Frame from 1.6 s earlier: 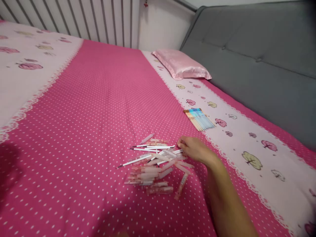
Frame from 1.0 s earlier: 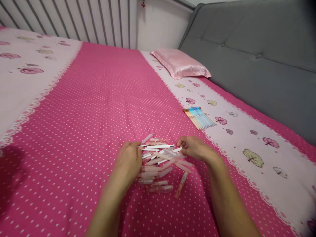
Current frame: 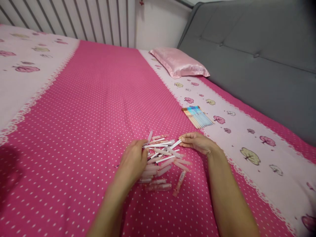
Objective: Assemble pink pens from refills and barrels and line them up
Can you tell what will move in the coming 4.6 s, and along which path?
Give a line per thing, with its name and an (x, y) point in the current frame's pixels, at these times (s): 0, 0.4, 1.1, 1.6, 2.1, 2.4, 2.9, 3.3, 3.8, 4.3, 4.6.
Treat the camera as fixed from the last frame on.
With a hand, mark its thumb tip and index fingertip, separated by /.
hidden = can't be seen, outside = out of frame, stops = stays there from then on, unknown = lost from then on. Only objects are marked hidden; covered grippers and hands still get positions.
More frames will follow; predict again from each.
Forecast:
left hand: (145, 148)/(148, 142) (146, 149)/(149, 143) (139, 163)/(138, 158) (137, 155)/(140, 159) (136, 155)/(141, 158) (135, 157)/(138, 157) (123, 164)/(124, 164) (130, 166)/(134, 168) (135, 159)/(138, 156) (140, 172)/(143, 168) (146, 184)/(155, 173)
right hand: (180, 141)/(180, 139) (173, 146)/(171, 145) (175, 150)/(172, 149) (176, 149)/(173, 149) (177, 145)/(175, 145) (171, 149)/(169, 147) (188, 166)/(186, 154) (185, 169)/(181, 156) (177, 159)/(172, 148) (183, 163)/(180, 151) (180, 172)/(177, 170)

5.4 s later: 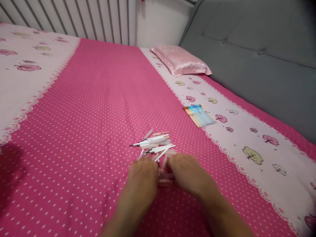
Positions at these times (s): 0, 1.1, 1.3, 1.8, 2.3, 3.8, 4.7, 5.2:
pile of pink pen parts and refills: (158, 155) (155, 151) (154, 149) (153, 145) (155, 148) (156, 147) (153, 141) (153, 141)
left hand: (149, 174)/(153, 177) (147, 152)/(144, 149) (145, 145)/(140, 146) (145, 145)/(141, 142) (139, 145)/(137, 147) (133, 142)/(136, 144) (133, 140)/(133, 139) (133, 140)/(132, 138)
right hand: (172, 166)/(171, 173) (166, 148)/(170, 152) (166, 141)/(168, 147) (158, 171)/(152, 168) (155, 177)/(151, 181) (181, 132)/(177, 131) (179, 161)/(174, 162) (170, 165)/(163, 166)

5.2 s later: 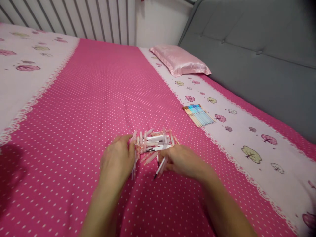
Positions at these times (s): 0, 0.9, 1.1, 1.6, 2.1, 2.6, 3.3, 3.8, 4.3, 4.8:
white pen refill: (161, 165) (166, 163) (166, 159) (167, 152) (177, 144) (192, 127) (178, 134) (164, 142) (160, 139) (160, 139)
translucent pink front pen barrel: (163, 167) (163, 167) (163, 160) (163, 152) (165, 147) (167, 150) (167, 148) (163, 144) (159, 141) (159, 141)
printed pink rear pen barrel: (177, 140) (177, 140) (177, 140) (177, 140) (177, 140) (177, 140) (177, 140) (177, 140) (181, 147) (183, 137)
left hand: (133, 140)/(132, 138) (154, 159)/(157, 167) (160, 162)/(163, 163) (162, 160)/(163, 159) (172, 154)/(166, 153) (169, 154)/(166, 154) (170, 154)/(171, 153) (166, 150)/(168, 148) (161, 147)/(161, 145) (162, 147)/(162, 145)
right hand: (170, 165)/(163, 166) (167, 157)/(163, 159) (169, 156)/(162, 157) (170, 156)/(161, 150) (176, 146)/(172, 125) (192, 127)/(200, 104) (179, 133)/(179, 113) (187, 129)/(181, 114) (179, 142)/(177, 139) (182, 134)/(184, 126)

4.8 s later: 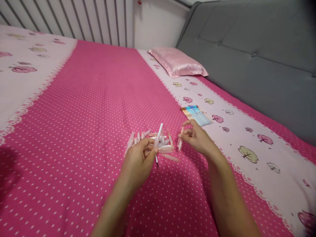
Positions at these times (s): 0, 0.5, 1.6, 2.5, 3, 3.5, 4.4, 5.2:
white pen refill: (157, 141) (158, 142) (164, 146) (165, 145) (165, 144) hidden hidden hidden
translucent pink front pen barrel: (157, 143) (157, 143) (161, 149) (163, 149) (163, 148) (167, 150) (170, 155) (170, 157)
printed pink rear pen barrel: (181, 138) (176, 137) (191, 120) (181, 125) (178, 126) (175, 123) (177, 123) (176, 126)
left hand: (159, 149)/(159, 147) (159, 149)/(160, 147) (160, 151)/(164, 152) (161, 152)/(166, 149) (162, 152)/(166, 152) (170, 154)/(174, 155) (174, 159)/(177, 167) (176, 163)/(175, 163)
right hand: (180, 136)/(181, 127) (178, 135)/(173, 126) (182, 125)/(183, 116) (173, 131)/(173, 121) (171, 133)/(169, 123) (168, 137)/(166, 129) (172, 139)/(169, 134) (168, 144)/(167, 132)

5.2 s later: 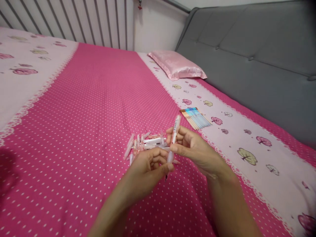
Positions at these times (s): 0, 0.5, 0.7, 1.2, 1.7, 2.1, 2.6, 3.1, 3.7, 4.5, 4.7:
left hand: (176, 165)/(175, 166) (173, 161)/(179, 167) (175, 161)/(178, 167) (173, 160)/(175, 168) (172, 160)/(175, 170) stops
right hand: (168, 147)/(167, 134) (172, 142)/(165, 129) (170, 145)/(166, 131) (169, 144)/(164, 129) (170, 143)/(164, 128) (166, 147)/(165, 131) (171, 142)/(163, 128) (166, 149)/(164, 132) (170, 145)/(164, 130) (170, 144)/(163, 129) (167, 147)/(165, 132)

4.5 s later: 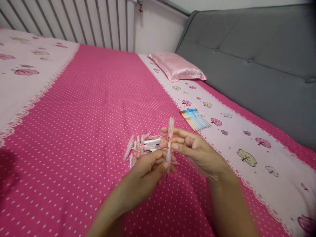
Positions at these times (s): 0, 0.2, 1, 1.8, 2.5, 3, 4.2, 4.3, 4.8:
translucent pink front pen barrel: (168, 159) (169, 159) (166, 154) (199, 136) (207, 143) stops
printed pink rear pen barrel: (170, 131) (172, 132) (172, 131) (197, 114) (200, 136) stops
left hand: (172, 162)/(173, 173) (172, 163)/(174, 172) (169, 158)/(167, 162) (160, 146)/(153, 143) (155, 147)/(150, 145) stops
right hand: (170, 145)/(163, 130) (168, 148)/(165, 133) (164, 148)/(160, 139) (197, 131)/(195, 130) (210, 148)/(210, 147) (212, 148)/(212, 147) (211, 148)/(209, 146) (212, 148)/(210, 146) (214, 147)/(210, 146)

